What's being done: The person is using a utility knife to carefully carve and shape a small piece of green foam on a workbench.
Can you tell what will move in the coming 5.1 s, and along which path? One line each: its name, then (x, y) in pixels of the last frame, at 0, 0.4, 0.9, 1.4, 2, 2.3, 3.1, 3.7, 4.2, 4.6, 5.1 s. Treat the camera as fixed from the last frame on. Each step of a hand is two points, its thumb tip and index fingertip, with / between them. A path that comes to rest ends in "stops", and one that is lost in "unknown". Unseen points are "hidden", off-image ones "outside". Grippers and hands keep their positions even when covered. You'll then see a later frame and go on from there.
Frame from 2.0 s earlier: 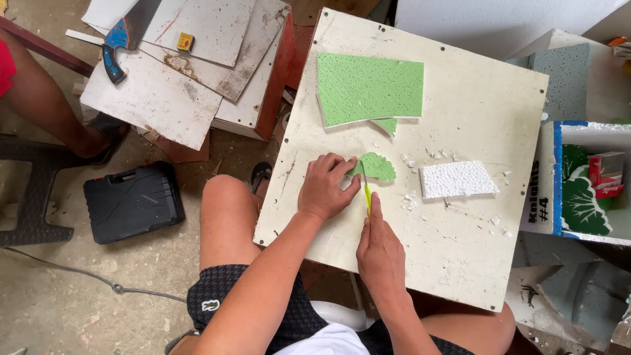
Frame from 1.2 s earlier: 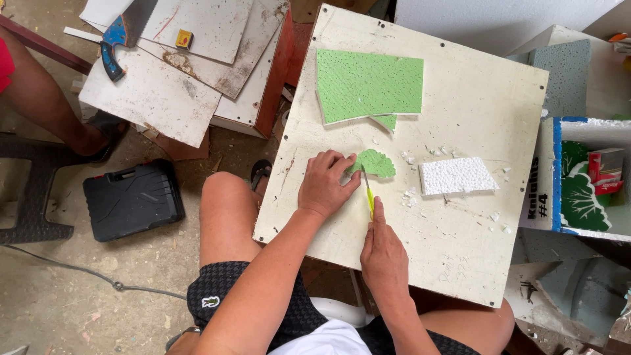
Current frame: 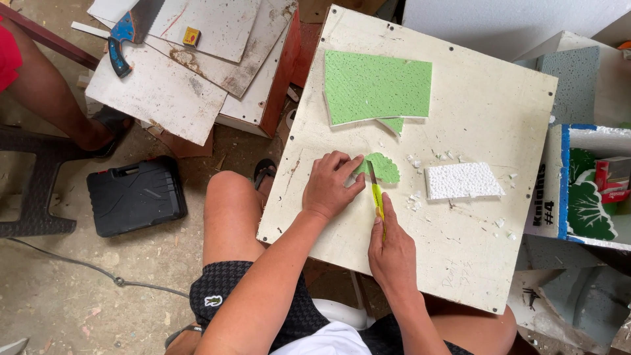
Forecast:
yellow-green utility knife: (378, 196) (376, 198) (376, 201) (370, 199) (371, 203) (388, 205) (384, 202) (390, 210) (383, 209) (388, 209) (389, 203)
left hand: (362, 175)/(361, 158) (363, 175)/(361, 159) (364, 175)/(362, 158) (363, 174)/(361, 159) (363, 173)/(361, 159) (361, 173)/(362, 157) (363, 171)/(360, 161) (363, 175)/(362, 158) (363, 176)/(361, 158) (363, 177)/(361, 158) (362, 174)/(363, 171)
right hand: (378, 223)/(385, 195) (377, 227)/(384, 197) (373, 230)/(384, 200) (365, 230)/(377, 199) (366, 238)/(379, 204) (388, 223)/(394, 202) (388, 217)/(388, 204) (397, 224)/(390, 211) (389, 225)/(388, 212) (396, 227)/(387, 215) (395, 219)/(391, 209)

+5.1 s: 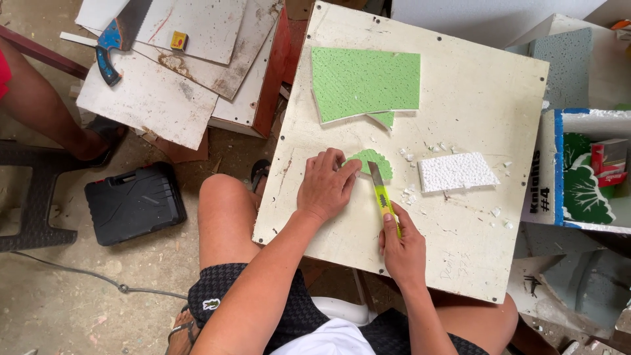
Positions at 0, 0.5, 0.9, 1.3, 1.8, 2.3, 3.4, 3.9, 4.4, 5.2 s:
yellow-green utility knife: (383, 199) (383, 200) (383, 198) (383, 202) (371, 199) (370, 194) (380, 195) (376, 196) stops
right hand: (389, 215)/(386, 205) (388, 213)/(387, 205) (387, 212)/(387, 205) (386, 220)/(387, 207) (371, 218)/(375, 194) (370, 215)/(374, 190) (383, 214)/(385, 193) (379, 213)/(380, 191) stops

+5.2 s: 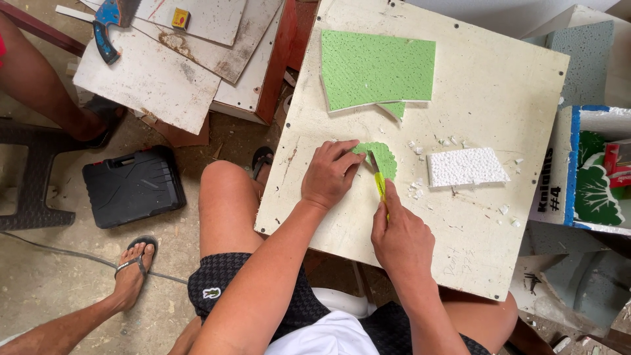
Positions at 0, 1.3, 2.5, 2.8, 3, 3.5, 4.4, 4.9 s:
yellow-green utility knife: (381, 185) (379, 183) (404, 156) (402, 157) (402, 158) (401, 158) (407, 157) (401, 160)
left hand: (360, 159)/(357, 164) (360, 158)/(359, 159) (364, 164)/(366, 154) (366, 157)/(365, 155) (366, 155)/(365, 158) (356, 160)/(354, 161) (369, 219)/(359, 202) (358, 176)/(351, 161)
right hand: (384, 209)/(388, 184) (385, 207)/(386, 182) (389, 171)/(400, 162) (389, 171)/(400, 163) (388, 172)/(400, 163) (384, 176)/(401, 163) (397, 174)/(411, 160) (384, 177)/(401, 164)

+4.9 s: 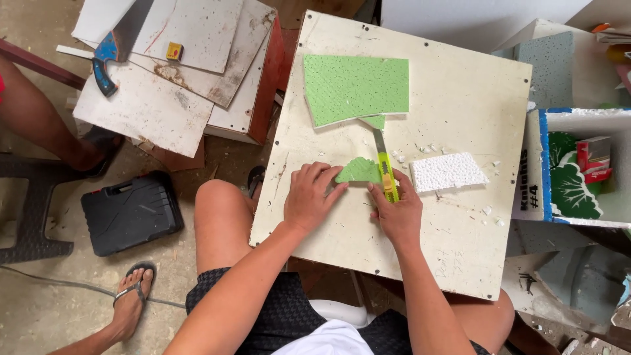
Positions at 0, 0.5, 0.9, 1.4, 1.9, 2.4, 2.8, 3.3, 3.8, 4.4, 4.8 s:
yellow-green utility knife: (385, 169) (377, 208) (359, 203) (357, 204) (356, 204) (356, 203) (356, 198) (356, 201) (358, 201) stops
right hand: (370, 185)/(386, 172) (377, 230)/(381, 211) (356, 226)/(362, 198) (355, 227)/(361, 199) (352, 227)/(358, 199) (354, 228)/(360, 198) (353, 227)/(361, 194) (354, 232)/(362, 197) (358, 231)/(365, 199) stops

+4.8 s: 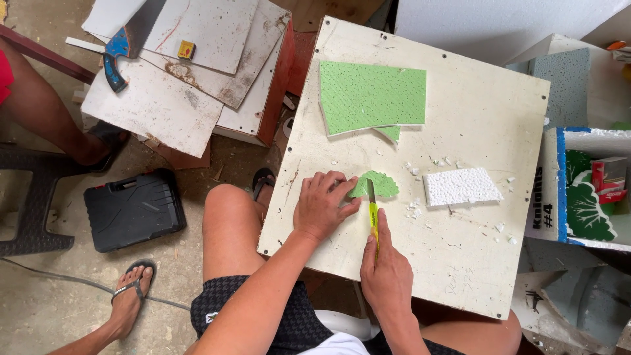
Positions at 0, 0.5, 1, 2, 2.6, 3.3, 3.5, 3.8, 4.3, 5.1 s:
left hand: (360, 198)/(354, 180) (361, 197)/(365, 186) (361, 199)/(366, 189) (362, 199)/(360, 193) stops

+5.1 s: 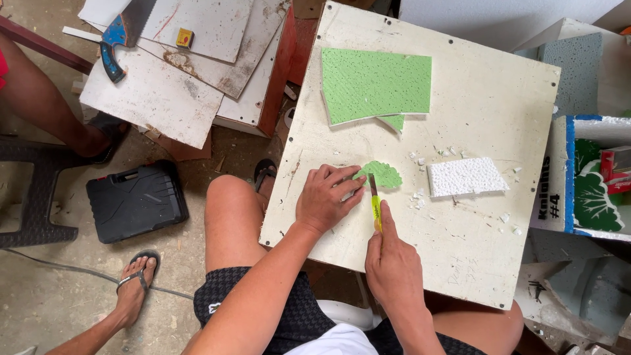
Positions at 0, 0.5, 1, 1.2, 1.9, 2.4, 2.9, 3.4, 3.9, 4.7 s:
yellow-green utility knife: (376, 207) (401, 215) (390, 209) (391, 210) (378, 206) (376, 203) (375, 206) (376, 205) (375, 212) (385, 222)
right hand: (377, 237)/(384, 203) (405, 239)/(408, 206) (387, 231)/(397, 203) (387, 232)/(400, 205) (373, 231)/(386, 202) (369, 233)/(382, 199) (368, 234)/(382, 202) (370, 234)/(383, 200) (369, 243)/(382, 209) (378, 250)/(393, 219)

